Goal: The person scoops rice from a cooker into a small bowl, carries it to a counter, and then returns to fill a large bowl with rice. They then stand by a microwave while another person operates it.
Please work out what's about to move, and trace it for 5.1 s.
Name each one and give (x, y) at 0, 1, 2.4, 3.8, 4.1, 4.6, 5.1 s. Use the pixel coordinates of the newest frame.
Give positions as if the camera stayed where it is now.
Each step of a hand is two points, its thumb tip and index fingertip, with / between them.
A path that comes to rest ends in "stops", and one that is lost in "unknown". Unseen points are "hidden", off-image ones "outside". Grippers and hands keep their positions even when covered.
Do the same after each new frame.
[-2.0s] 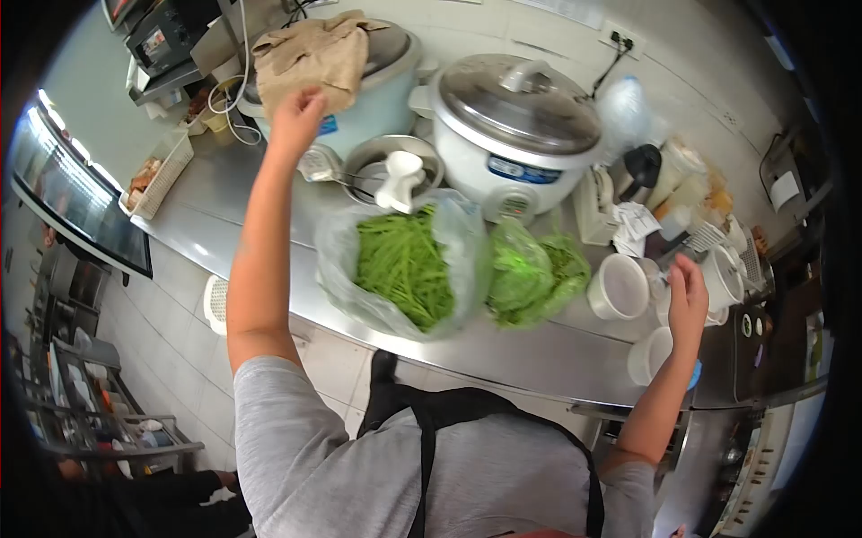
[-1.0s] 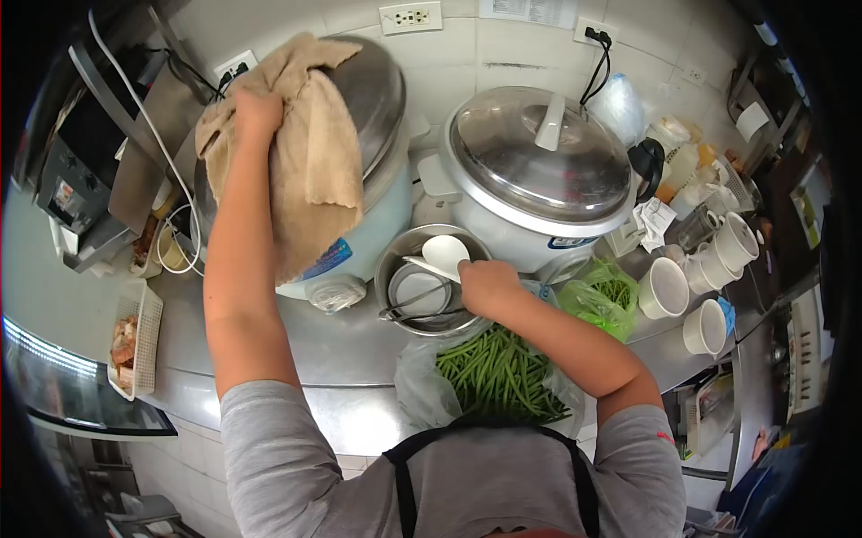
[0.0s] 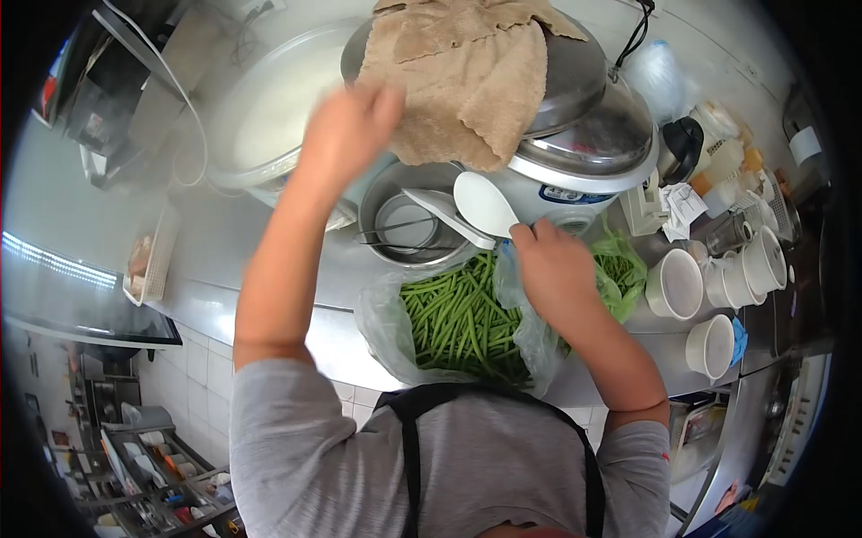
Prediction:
white rice paddle: (490, 210) (474, 227) (426, 225) (258, 139) (249, 107) (219, 79) (272, 120)
small metal rice bowl: (407, 223) (409, 219) (355, 224) (187, 221) (173, 182) (220, 122) (197, 130)
left hand: (404, 93)/(385, 112) (387, 204)/(385, 198) (341, 227)/(343, 218) (168, 241)/(189, 227) (159, 197)/(182, 188) (211, 124)/(233, 124) (188, 134)/(209, 131)
right hand: (533, 255)/(526, 241) (526, 268)/(508, 245) (469, 299)/(460, 250) (275, 136)/(284, 124) (275, 101)/(291, 95) (268, 74)/(262, 61) (300, 118)/(306, 109)

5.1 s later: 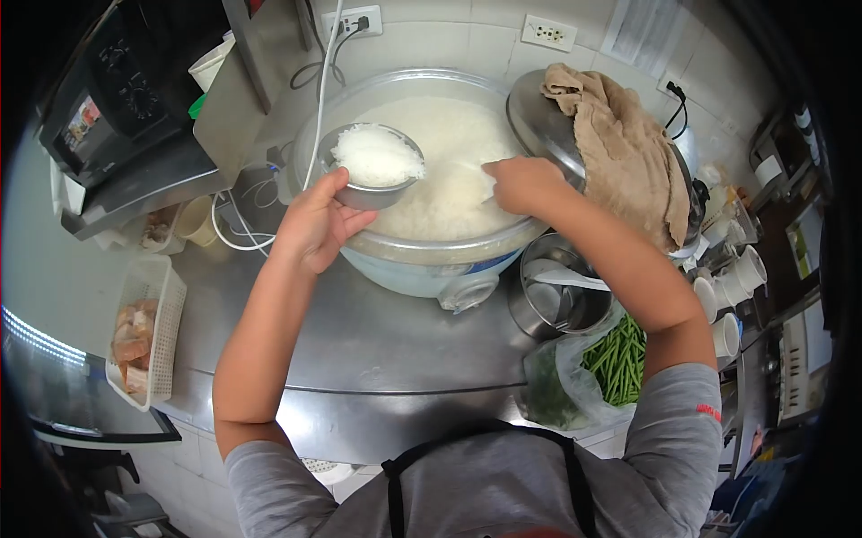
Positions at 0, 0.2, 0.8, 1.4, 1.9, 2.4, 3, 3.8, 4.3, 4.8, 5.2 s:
beige towel: (620, 151) (620, 151) (620, 151) (620, 151) (620, 151) (620, 151) (620, 151) (617, 130) (459, 146) (437, 160) (554, 218)
large dull metal cooker lid: (590, 145) (590, 145) (590, 145) (590, 145) (590, 145) (590, 145) (590, 145) (591, 124) (433, 151) (419, 153) (551, 227)
white rice paddle: (482, 182) (487, 173) (419, 132) (473, 103) (451, 132) (466, 120) (608, 262) (559, 277) stops
small metal rice bowl: (372, 164) (368, 161) (406, 154) (414, 140) (420, 141) (442, 134) (423, 139) (298, 318) (288, 387) (315, 410) (557, 422)
left hand: (343, 167)/(362, 171) (337, 163)/(356, 168) (388, 149)/(397, 156) (392, 141)/(405, 146) (422, 150)/(426, 153) (428, 145)/(434, 150) (400, 146)/(414, 144) (247, 358)/(284, 310) (245, 418)/(272, 371) (280, 444)/(301, 396) (526, 455)/(528, 402)
right hand: (511, 186)/(498, 175) (503, 174)/(491, 162) (483, 176)/(454, 147) (526, 130)/(505, 97) (484, 163)/(470, 151) (510, 146)/(495, 143) (650, 286)/(640, 252) (636, 103)/(641, 81) (459, 94)/(452, 69) (433, 103)/(428, 74) (633, 378)/(606, 354)

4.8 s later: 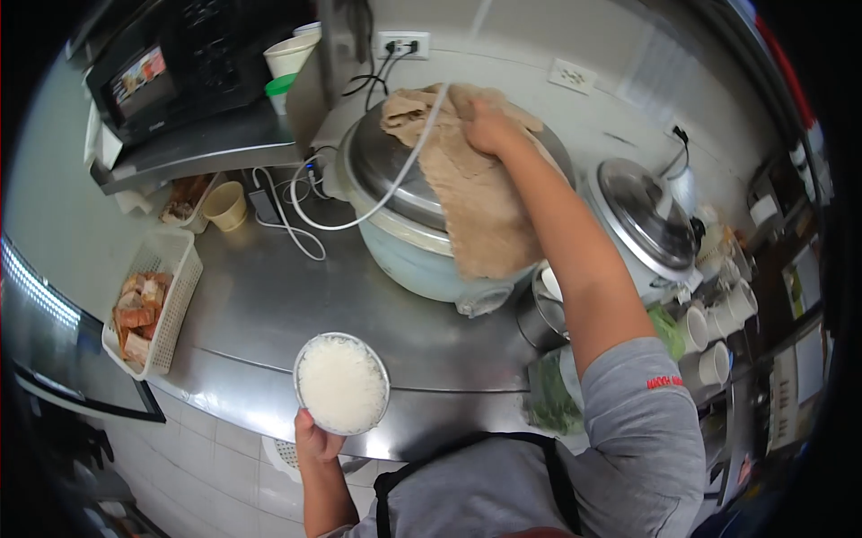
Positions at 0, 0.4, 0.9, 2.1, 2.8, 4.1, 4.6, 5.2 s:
beige towel: (471, 175) (510, 204) stops
large dull metal cooker lid: (455, 168) (502, 181) stops
small metal rice bowl: (341, 383) (556, 405) (689, 514) hidden hidden hidden hidden hidden
left hand: (303, 412)/(327, 371) (543, 429)/(540, 390) (707, 504)/(695, 503) unknown
right hand: (474, 126)/(471, 101) (634, 366)/(608, 350) (701, 529)/(695, 515) unknown

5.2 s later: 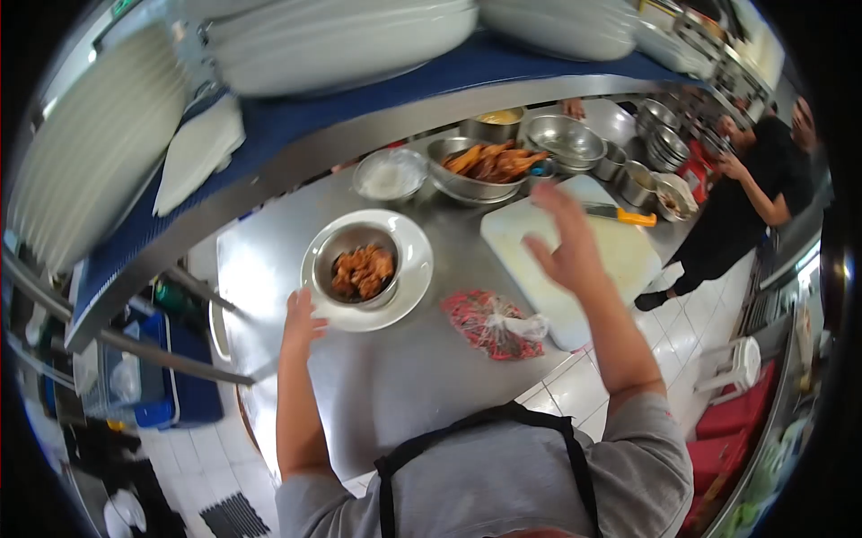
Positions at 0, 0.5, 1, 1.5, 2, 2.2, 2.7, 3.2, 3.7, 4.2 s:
large white shallow bowl: hidden outside outside outside (789, 326) (759, 381) (755, 405) (770, 396) (779, 415) (772, 406)
left hand: (306, 290)/(303, 295) (450, 438)/(455, 412) (473, 476)/(473, 464) (457, 437)/(472, 430) (650, 280)/(688, 310) (729, 349)/(721, 356) (754, 383)/(750, 384) (771, 377)/(766, 381) (778, 399)/(776, 401) (768, 407)/(762, 400)
right hand: (529, 238)/(537, 194) (600, 6)/(601, 11) (599, 1)/(605, 7) outside (784, 398)/(788, 374) (772, 426)/(775, 416) (723, 466)/(721, 461) (723, 462)/(719, 468) (716, 479)/(711, 484) (763, 433)/(775, 419)

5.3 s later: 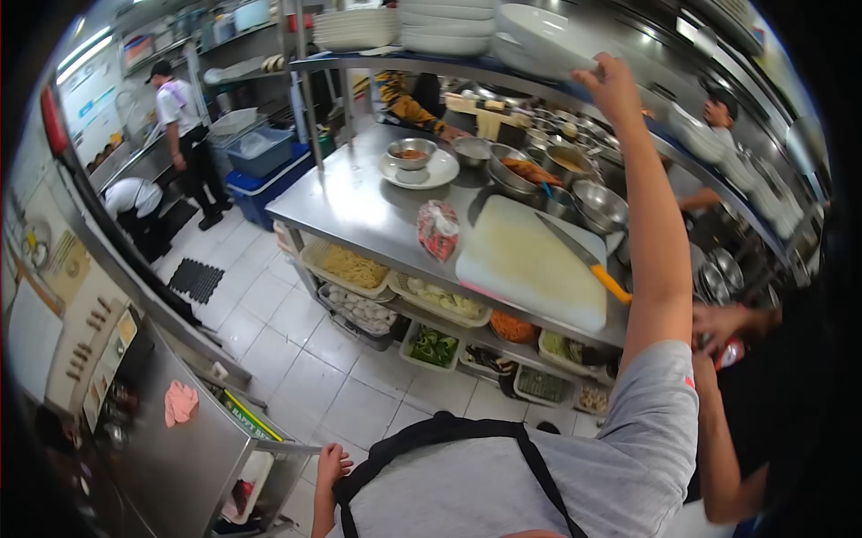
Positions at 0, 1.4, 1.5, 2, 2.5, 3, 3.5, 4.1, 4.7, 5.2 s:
large white shallow bowl: hidden hidden hidden (433, 15) (439, 72) (449, 526) hidden hidden hidden hidden
left hand: (338, 445)/(335, 443) (359, 512)/(364, 518) (351, 508)/(356, 513) (352, 464)/(356, 473) (363, 481)/(370, 493) (394, 532)/(409, 527) unknown
right hand: (572, 72)/(593, 61) (332, 120)/(334, 97) (333, 96)/(338, 81) outside (390, 210)/(385, 203) (219, 256)/(218, 245) unknown

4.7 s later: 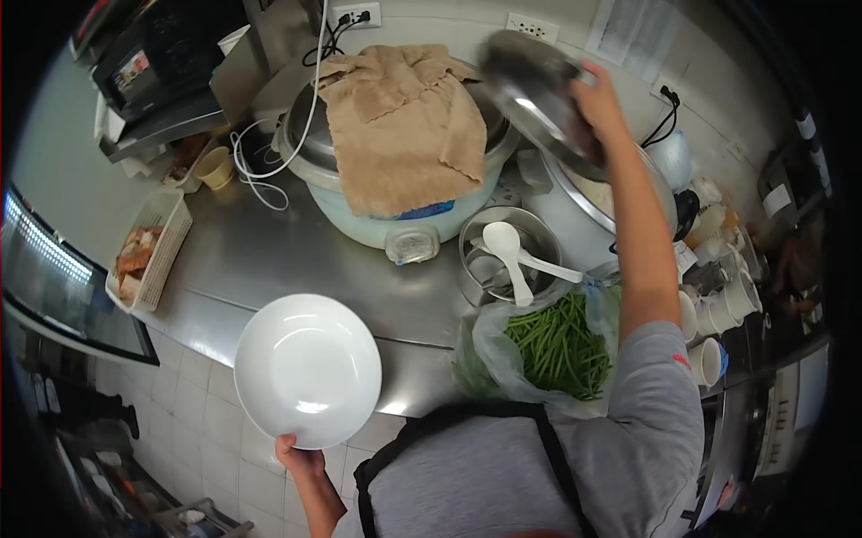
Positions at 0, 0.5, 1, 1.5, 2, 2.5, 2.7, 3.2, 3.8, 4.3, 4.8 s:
shiny steel cooker lid with handle: (545, 105) (423, 93) stops
white rice paddle: (508, 253) (508, 253) (509, 250) (621, 161) (621, 183) (620, 205) (637, 200) (636, 123) (618, 207) (638, 182) (636, 113)
large white shallow bowl: (308, 371) (307, 333) (438, 226) (597, 105) (595, 118) (586, 117) (579, 111) (590, 125) (586, 116) (566, 105) (596, 129)
left hand: (292, 437)/(288, 408) (277, 391)/(281, 363) (359, 305)/(368, 261) (576, 127)/(551, 105) (579, 128)/(556, 113) (580, 129)/(551, 114) (581, 130)/(543, 109) (577, 129)/(554, 119) (575, 126)/(549, 114) (562, 116)/(527, 104) (584, 135)/(565, 128)
right hand: (571, 83)/(582, 68) (483, 102)/(493, 91) (526, 261)/(522, 243) (642, 170)/(637, 160) (601, 184)/(590, 179) (634, 218)/(626, 221) (658, 208)/(645, 209) (658, 143)/(647, 128) (637, 216)/(622, 204) (650, 185)/(639, 185) (659, 137)/(652, 120)

